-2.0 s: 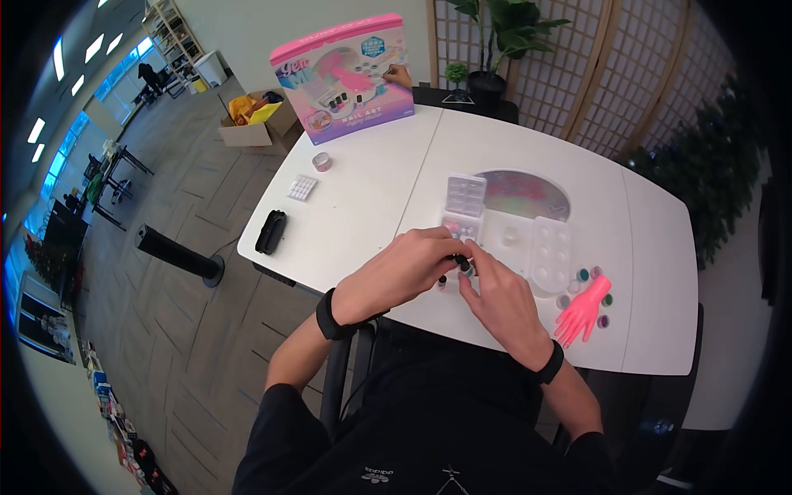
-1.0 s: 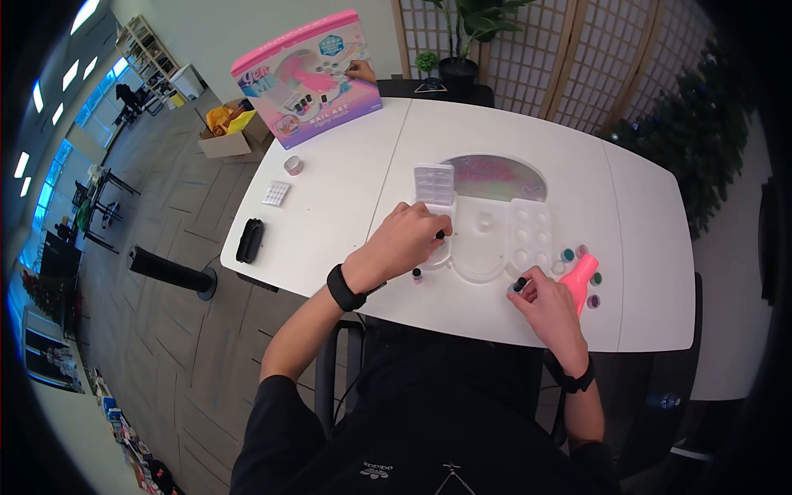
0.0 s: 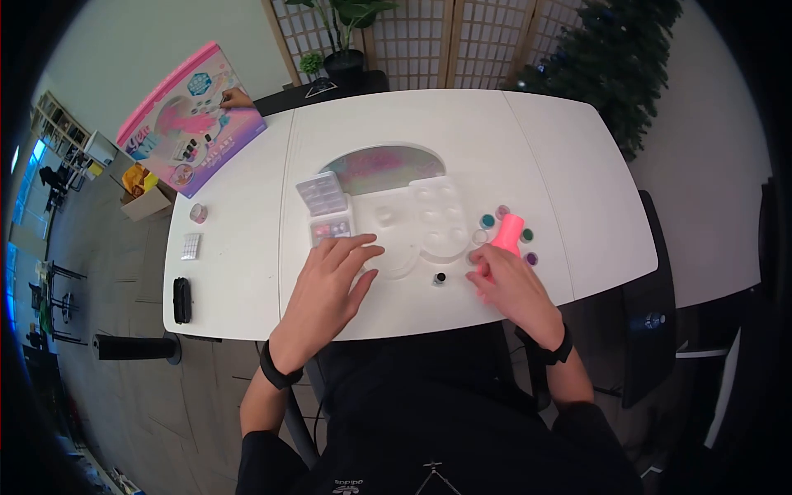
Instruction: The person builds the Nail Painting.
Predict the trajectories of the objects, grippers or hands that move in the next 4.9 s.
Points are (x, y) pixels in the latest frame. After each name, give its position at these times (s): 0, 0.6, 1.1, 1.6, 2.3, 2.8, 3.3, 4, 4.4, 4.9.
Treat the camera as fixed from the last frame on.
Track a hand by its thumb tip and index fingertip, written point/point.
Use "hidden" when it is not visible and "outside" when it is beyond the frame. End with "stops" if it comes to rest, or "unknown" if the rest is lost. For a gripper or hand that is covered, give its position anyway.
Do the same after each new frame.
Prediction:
purple glitter pot: (531, 259) (535, 254) (439, 198) (423, 192) stops
green glitter pot: (527, 235) (527, 235) (527, 235) (527, 235) (527, 235) (527, 235) (529, 233) (448, 188) stops
left hand: (371, 275)/(378, 253) (424, 288)/(434, 272) (417, 266)/(423, 251) (422, 242)/(423, 219) (427, 236)/(424, 208) (410, 232)/(420, 195) (413, 225)/(422, 193) stops
right hand: (470, 278)/(480, 262) (533, 262)/(537, 250) (445, 206)/(442, 192) (429, 201)/(423, 187) (436, 199)/(432, 183) (534, 220)/(533, 211) (531, 240)/(532, 228) (454, 197)/(453, 186) (452, 195)/(449, 184) (468, 198)/(466, 185)

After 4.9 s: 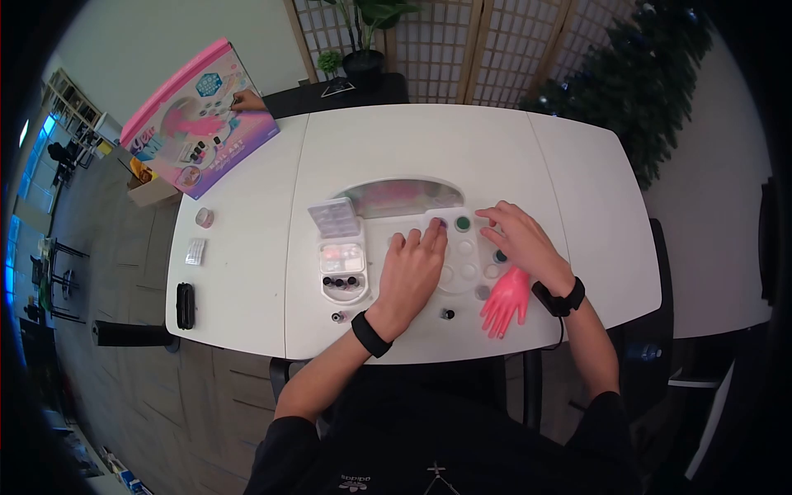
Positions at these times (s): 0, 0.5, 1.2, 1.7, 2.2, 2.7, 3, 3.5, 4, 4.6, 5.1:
teal glitter pot: (500, 256) (502, 252) (443, 249) (448, 249) hidden hidden hidden (447, 249) (425, 244) (424, 246) (455, 249)
pink glitter pot: hidden hidden hidden (516, 243) (487, 239) (466, 245) (466, 246) (465, 247) (442, 247) (441, 247) hidden
left hand: (425, 254)/(436, 225) (421, 255)/(437, 227) (434, 263)/(437, 244) (442, 260)/(442, 242) (441, 260)/(444, 241) (442, 259)/(446, 242) (443, 258)/(444, 242) (442, 261)/(440, 243) (424, 253)/(421, 232) (424, 255)/(421, 235) (451, 258)/(453, 238)
right hand: (486, 235)/(484, 220) (507, 258)/(504, 248) (459, 252)/(457, 232) (513, 248)/(522, 242) (483, 248)/(485, 236) (466, 253)/(466, 239) (469, 253)/(469, 239) (467, 253)/(466, 241) (445, 256)/(443, 244) (443, 253)/(444, 244) (494, 246)/(493, 232)

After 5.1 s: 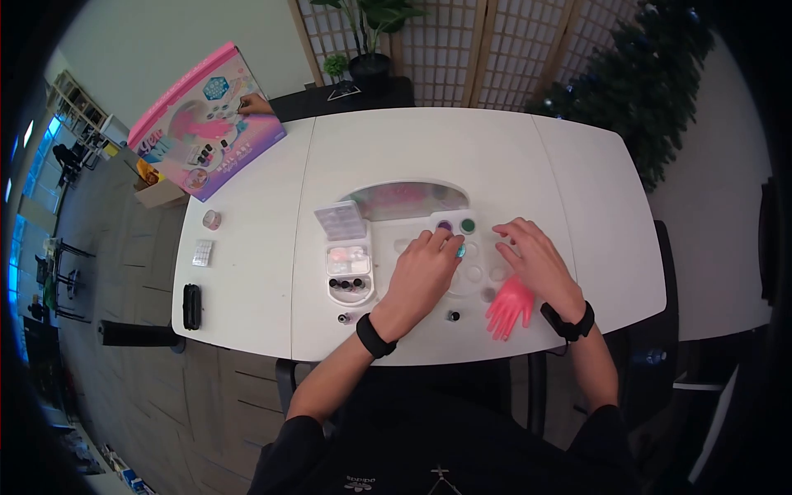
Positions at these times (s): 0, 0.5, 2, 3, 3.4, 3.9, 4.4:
silver glitter pot: (489, 295) (489, 295) (497, 287) (453, 269) (452, 277) stops
white glitter pot: (497, 273) (497, 273) hidden (497, 271) (483, 272) (476, 272) (475, 271)
left hand: (456, 261)/(458, 241) (469, 258)/(474, 242) (471, 280)/(479, 261) (451, 280)/(455, 258) (449, 286)/(455, 267) stops
right hand: (499, 248)/(498, 235) (506, 278)/(507, 268) (496, 294)/(502, 281) (499, 280)/(500, 264) (485, 282)/(484, 262) (479, 284)/(476, 265) (478, 283)/(475, 265)

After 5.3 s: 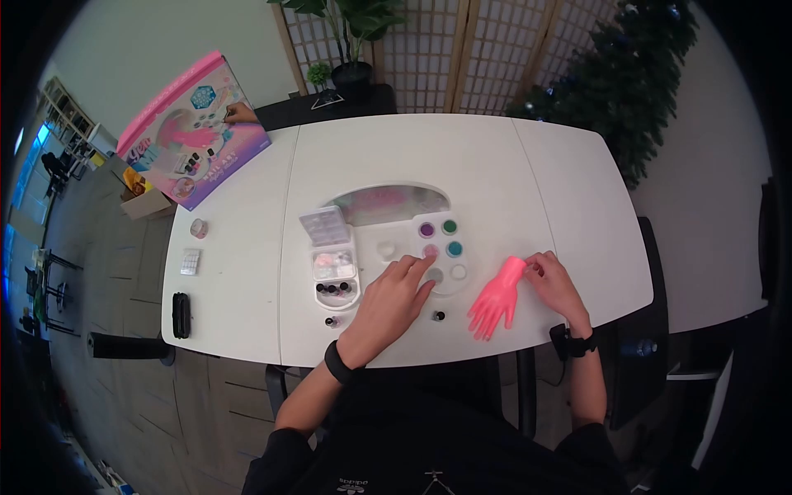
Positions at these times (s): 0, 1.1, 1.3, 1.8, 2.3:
pink practice hand: (499, 295) (445, 264) (389, 268) (358, 274) (366, 260)
left hand: (431, 285)/(432, 257) (421, 293)/(417, 267) (399, 282)/(395, 256) (381, 263)/(372, 251) (377, 246)/(371, 245)
right hand: (524, 271)/(525, 265) (474, 209)/(466, 210) (421, 208)/(413, 211) (393, 221)/(390, 215) (395, 244)/(404, 241)

